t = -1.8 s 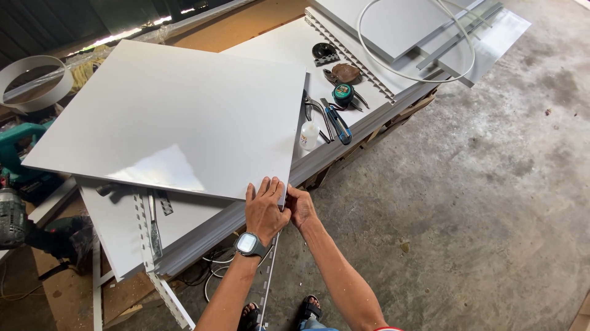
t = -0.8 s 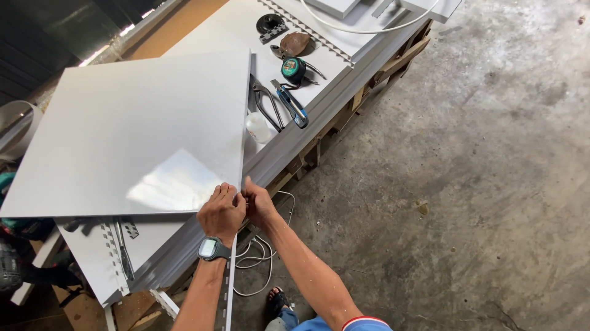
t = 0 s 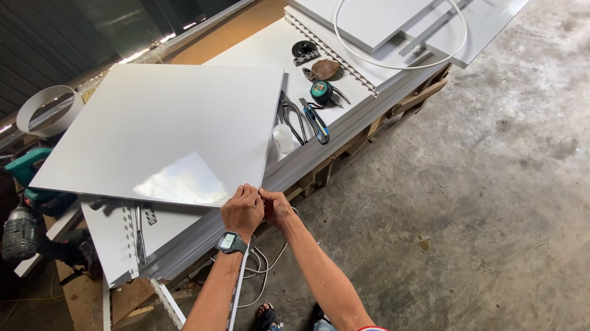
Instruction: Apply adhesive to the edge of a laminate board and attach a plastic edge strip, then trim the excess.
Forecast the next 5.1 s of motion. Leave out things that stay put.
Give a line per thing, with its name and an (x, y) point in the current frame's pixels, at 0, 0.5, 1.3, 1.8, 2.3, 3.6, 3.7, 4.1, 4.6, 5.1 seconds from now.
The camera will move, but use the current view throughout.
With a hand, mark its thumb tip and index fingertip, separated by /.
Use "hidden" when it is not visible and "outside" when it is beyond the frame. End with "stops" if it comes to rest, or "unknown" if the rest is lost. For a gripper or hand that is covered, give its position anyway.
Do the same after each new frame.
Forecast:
glossy white laminate board: (175, 134) (173, 136) (154, 138) (147, 134) (144, 131) (141, 131) (140, 134) (153, 130) (148, 128) (150, 133)
long notched plastic edge strip: (237, 294) (241, 294) (248, 283) (245, 286) (253, 287) (246, 286) (245, 288) (244, 293) (243, 289) (229, 310)
translucent glue squeeze bottle: (283, 137) (283, 137) (283, 137) (283, 137) (283, 137) (283, 137) (283, 137) (283, 137) (282, 134) (310, 173)
left hand: (256, 195)/(253, 189) (258, 195)/(256, 192) (249, 207)/(261, 193) (246, 206)/(261, 191) (255, 208)/(259, 187) (253, 208)/(257, 185) (259, 205)/(254, 183) (259, 190)/(252, 179) (258, 192)/(253, 180) (260, 199)/(245, 182)
right hand: (261, 187)/(253, 192) (273, 179)/(254, 187) (269, 207)/(261, 198) (248, 216)/(258, 196) (255, 217)/(263, 195) (264, 211)/(263, 194) (269, 210)/(264, 194) (292, 176)/(306, 153) (275, 144)/(290, 122) (306, 188)/(314, 166)

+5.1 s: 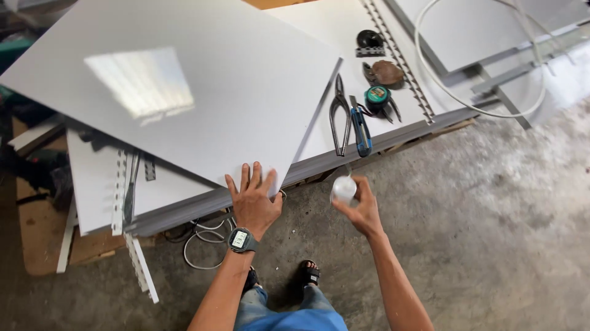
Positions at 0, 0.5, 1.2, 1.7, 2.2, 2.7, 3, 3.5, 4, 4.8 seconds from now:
glossy white laminate board: (180, 81) (204, 87) (196, 92) (190, 94) (190, 96) (186, 97) (186, 98) (185, 99) stops
long notched plastic edge strip: (218, 304) (198, 328) stops
translucent glue squeeze bottle: (344, 189) (337, 216) (335, 217) (331, 212) (328, 208) (329, 205) stops
left hand: (280, 197)/(270, 172) (269, 202)/(255, 177) (276, 201)/(249, 181) stops
right hand: (333, 202)/(347, 181) (331, 230)/(335, 204) (329, 229)/(335, 203) (326, 225)/(332, 197) (326, 220)/(328, 193) (328, 217)/(329, 190) (329, 216)/(328, 189) stops

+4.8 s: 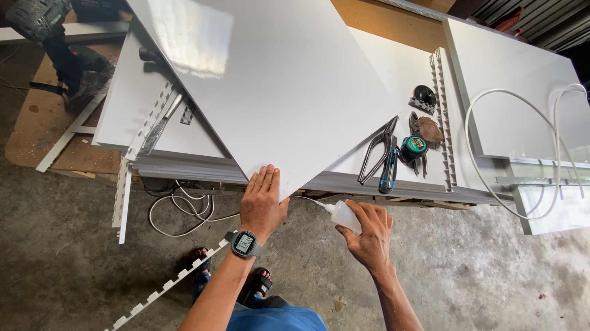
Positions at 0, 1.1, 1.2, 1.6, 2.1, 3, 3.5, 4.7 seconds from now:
glossy white laminate board: (254, 64) (255, 65) (254, 65) (254, 65) (254, 65) (253, 61) (262, 60) (271, 66)
long notched plastic edge strip: (167, 286) (173, 283) (173, 284) (174, 284) (173, 284) hidden hidden (182, 279)
translucent glue squeeze bottle: (345, 217) (345, 214) (345, 214) (345, 212) (345, 212) (357, 218) (429, 130) (424, 123)
right hand: (336, 229)/(346, 203) (337, 227)/(345, 201) (337, 226)/(345, 201) (337, 224)/(346, 200) (337, 224)/(346, 199) (345, 229)/(362, 207) (416, 130)/(437, 128) (300, 201)/(304, 164)

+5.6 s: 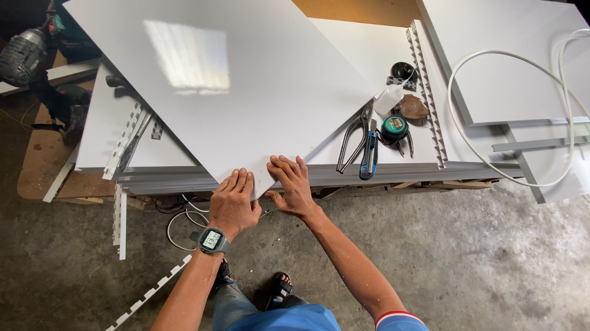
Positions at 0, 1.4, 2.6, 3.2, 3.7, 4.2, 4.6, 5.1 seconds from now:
glossy white laminate board: (219, 74) (218, 78) (217, 81) (208, 77) (190, 72) (197, 68) (201, 60) (225, 76)
long notched plastic edge strip: (150, 293) (133, 304) outside (169, 272) (225, 214) (139, 271) (147, 274) (157, 282)
dark metal snips: (355, 138) (355, 138) (355, 138) (358, 133) (351, 143) (269, 258) (242, 254) (240, 233)
left hand: (252, 200)/(246, 174) (249, 199)/(246, 175) (228, 221)/(247, 178) (217, 210)/(241, 186) (222, 222)/(230, 208) (229, 221)/(234, 186) (231, 221)/(235, 187) (232, 226)/(239, 190)
right hand: (261, 195)/(269, 165) (265, 188)/(267, 164) (288, 187)/(268, 161) (325, 156)/(354, 147) (331, 166)/(331, 168) (253, 279)/(249, 261) (234, 274)/(228, 255) (241, 259)/(229, 234)

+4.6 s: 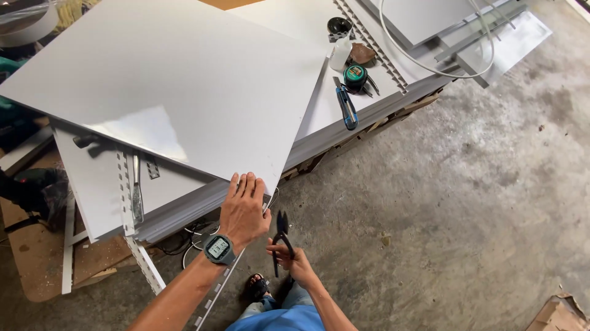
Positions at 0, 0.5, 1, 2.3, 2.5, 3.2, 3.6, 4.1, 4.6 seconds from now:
glossy white laminate board: (175, 78) (199, 83) (211, 90) (209, 92) (207, 90) (214, 96) (214, 92) stops
long notched plastic edge strip: (219, 287) (229, 288) (239, 281) (242, 267) (242, 266) (244, 270) (248, 268) (237, 272) (235, 276)
dark metal snips: (281, 241) (273, 224) (269, 221) (267, 211) (265, 210) (267, 210) (267, 209) (273, 213) (278, 212)
left hand: (266, 211)/(256, 180) (270, 214)/(262, 180) (274, 216)/(267, 182) (273, 222)/(265, 214) (273, 222)/(267, 224) (275, 222)/(271, 227) (275, 223)/(274, 226) (275, 223)/(273, 226) (273, 221)/(268, 228)
right hand: (283, 261)/(269, 247) (282, 246)/(262, 229) (279, 242)/(259, 224) (263, 227)/(256, 218) (261, 228)/(263, 226) (265, 227)/(259, 207) (266, 227)/(257, 207) (274, 229)/(266, 222) (279, 228)/(271, 223)

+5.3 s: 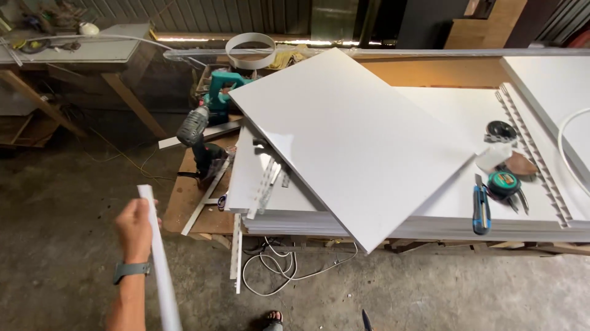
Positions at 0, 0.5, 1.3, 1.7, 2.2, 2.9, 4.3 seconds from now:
long notched plastic edge strip: (161, 267) (189, 224) stops
dark metal snips: hidden hidden (344, 294) (348, 283) (351, 272) (351, 274) (357, 278)
left hand: (153, 201)/(160, 202) (228, 191)/(233, 181) (324, 244)/(332, 249) (359, 228)/(359, 235) (371, 238)/(375, 248) (369, 239)/(373, 248) (364, 241)/(366, 246)

